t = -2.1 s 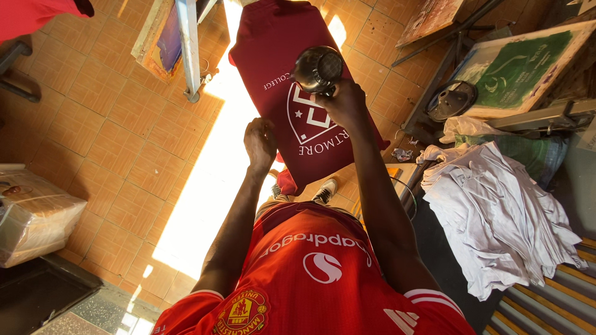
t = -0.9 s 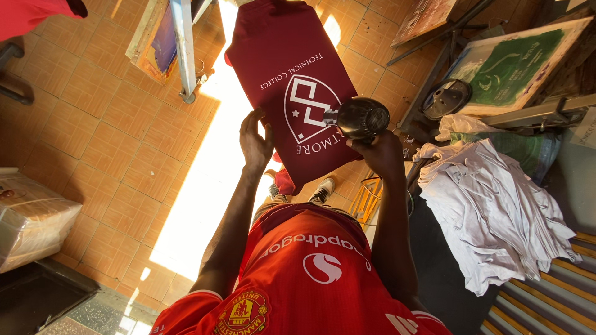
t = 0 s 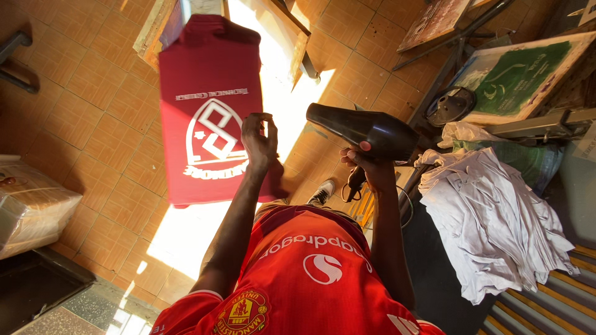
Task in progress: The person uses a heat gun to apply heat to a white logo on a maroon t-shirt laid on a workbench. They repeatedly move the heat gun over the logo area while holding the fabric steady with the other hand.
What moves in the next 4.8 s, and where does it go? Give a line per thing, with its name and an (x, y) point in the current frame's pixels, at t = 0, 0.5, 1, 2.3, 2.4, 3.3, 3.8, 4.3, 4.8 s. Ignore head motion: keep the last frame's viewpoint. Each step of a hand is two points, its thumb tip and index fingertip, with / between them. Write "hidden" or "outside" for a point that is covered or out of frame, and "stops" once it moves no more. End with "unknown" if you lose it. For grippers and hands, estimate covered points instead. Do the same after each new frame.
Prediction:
black hair dryer (heat gun): (371, 133) (398, 122) (422, 116) (347, 145) (338, 148) (378, 137) (323, 144) (308, 86) (339, 69)
maroon t-shirt with white logo: (212, 112) outside stops
maroon t-shirt with white logo: hidden (469, 15) (469, 15) (298, 91) stops
left hand: (269, 122)/(272, 118) (298, 106)/(298, 98) (337, 103)/(335, 85) (288, 129)/(281, 110) (286, 129)/(279, 110) (298, 130)/(292, 110) (275, 132)/(264, 109) (280, 129)/(273, 109) (283, 126)/(277, 109)
right hand: (348, 153)/(351, 148) (368, 136)/(375, 134) (390, 127)/(397, 129) (336, 164)/(348, 159) (331, 172)/(338, 164) (360, 154)/(377, 158) (320, 166)/(328, 164) (304, 111)/(312, 106) (331, 95)/(338, 91)

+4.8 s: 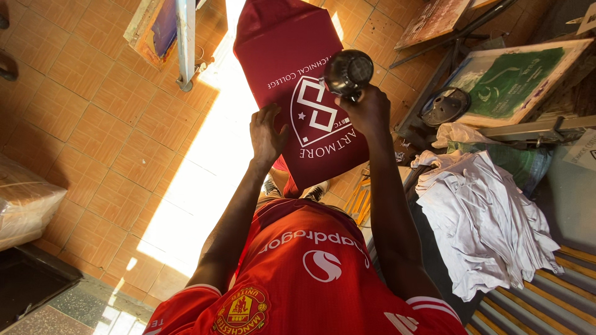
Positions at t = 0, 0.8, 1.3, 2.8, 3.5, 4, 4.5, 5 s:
black hair dryer (heat gun): (348, 73) (374, 126) (362, 121) (340, 109) (367, 109) (324, 86) (350, 91) (330, 124)
right hand: (340, 99)/(346, 95) (360, 147)/(374, 150) (349, 143)/(363, 142) (336, 136)/(343, 136) (357, 132)/(366, 130) (319, 112)/(326, 107) (341, 114)/(350, 112) (330, 150)/(337, 152)

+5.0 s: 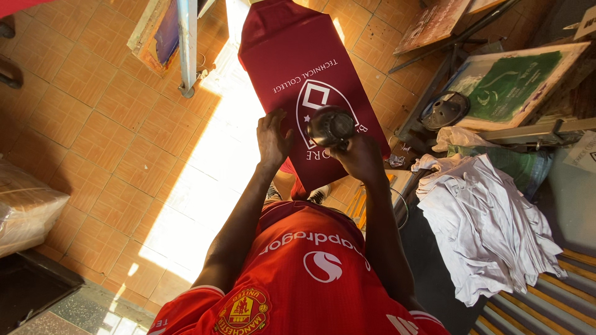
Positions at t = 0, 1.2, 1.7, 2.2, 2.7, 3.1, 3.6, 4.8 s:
black hair dryer (heat gun): (331, 128) (342, 63) (359, 50) (286, 84) (358, 49) (299, 77) (350, 59) (355, 133)
left hand: (292, 133)/(287, 114) (289, 132)/(285, 116) (284, 128)/(280, 114) (284, 126)/(282, 117) (280, 129)/(278, 121) (280, 128)/(271, 110) (281, 133)/(262, 112) (292, 141)/(280, 120)
right hand: (330, 154)/(337, 155) (329, 91)/(337, 90) (341, 79)/(352, 80) (288, 109)/(296, 102) (346, 81)/(355, 79) (301, 104)/(305, 98) (340, 89)/(348, 86) (342, 157)/(356, 142)

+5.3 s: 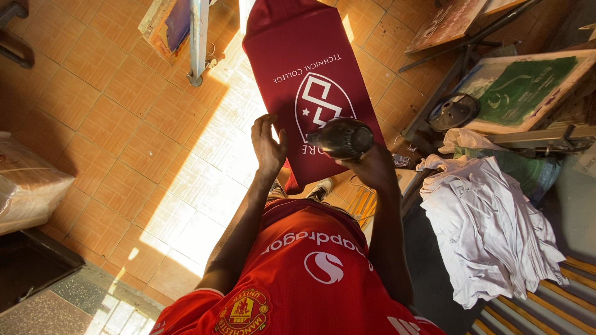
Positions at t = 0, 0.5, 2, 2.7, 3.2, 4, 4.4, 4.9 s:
black hair dryer (heat gun): (344, 139) (391, 134) (379, 140) (407, 130) (428, 134) (353, 138) (327, 141) (332, 126)
maroon t-shirt with white logo: (310, 89) (310, 89) (226, 107) (71, 72) (71, 72) hidden hidden hidden
maroon t-shirt with white logo: hidden hidden hidden (462, 30) (462, 30) (282, 100) stops
left hand: (283, 132)/(278, 117) (289, 130)/(290, 125) (298, 129)/(299, 129) (334, 118)/(331, 110) (356, 133)/(351, 109) (294, 130)/(281, 109) (273, 129)/(263, 113) (269, 129)/(260, 112)
right hand: (337, 164)/(344, 149) (372, 154)/(389, 144) (348, 157)/(355, 153) (374, 144)/(382, 143) (393, 144)/(403, 140) (345, 160)/(355, 150) (322, 162)/(328, 154) (325, 148)/(337, 146)

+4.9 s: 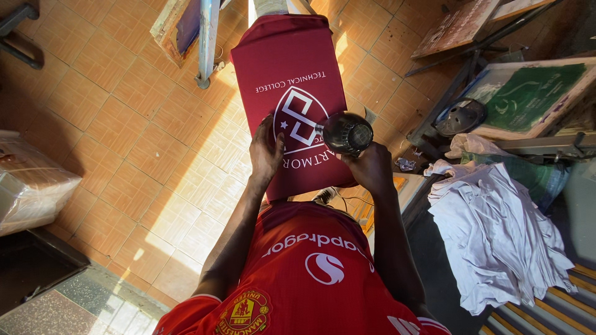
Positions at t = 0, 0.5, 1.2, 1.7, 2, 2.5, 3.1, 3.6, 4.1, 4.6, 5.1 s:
black hair dryer (heat gun): (346, 133) (333, 143) (337, 142) (341, 128) (325, 135) (384, 137) (392, 142) (369, 166) (328, 126) (343, 70) (384, 121)
maroon t-shirt with white logo: (292, 104) (292, 104) (300, 103) (311, 100) (316, 99) stops
left hand: (282, 135)/(274, 118) (276, 139)/(266, 122) (279, 148)/(271, 127) (291, 149)/(282, 126) (291, 146)/(285, 126) (291, 144)/(286, 126) (287, 142)/(286, 134) (272, 137)/(271, 127) (282, 136)/(278, 126) (288, 132)/(284, 120) (290, 125)/(286, 114)
right hand: (339, 155)/(351, 153) (329, 163)/(339, 161) (333, 164)/(344, 161) (337, 149)/(348, 149) (324, 157)/(335, 154) (370, 158)/(383, 148) (374, 158)/(392, 156) (359, 189)/(369, 175) (320, 146)/(341, 151) (334, 94)/(341, 93) (372, 137)/(385, 152)

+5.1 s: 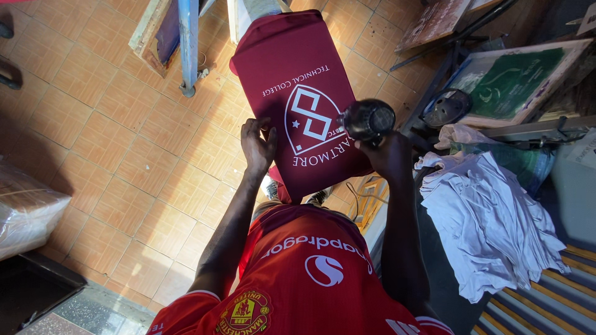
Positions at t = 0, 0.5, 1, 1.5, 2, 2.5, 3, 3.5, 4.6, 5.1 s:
black hair dryer (heat gun): (368, 121) (353, 90) (330, 58) (275, 85) (342, 54) (276, 85) (315, 81) (316, 141) (370, 125) (332, 129)
left hand: (275, 131)/(271, 120) (274, 130)/(271, 121) (276, 131)/(271, 122) (276, 133)/(271, 123) (273, 140)/(265, 122) (274, 137)/(265, 119) (268, 134)/(263, 125) (256, 136)/(254, 131) (269, 137)/(268, 132) (275, 141)/(273, 132)
right hand: (358, 138)/(372, 152) (340, 117)/(349, 117) (321, 90)/(327, 86) (281, 109)/(286, 105) (335, 84)/(343, 82) (284, 108)/(290, 103) (314, 106)/(322, 103) (317, 165)/(328, 158) (358, 147)/(370, 151) (328, 153)/(341, 153)

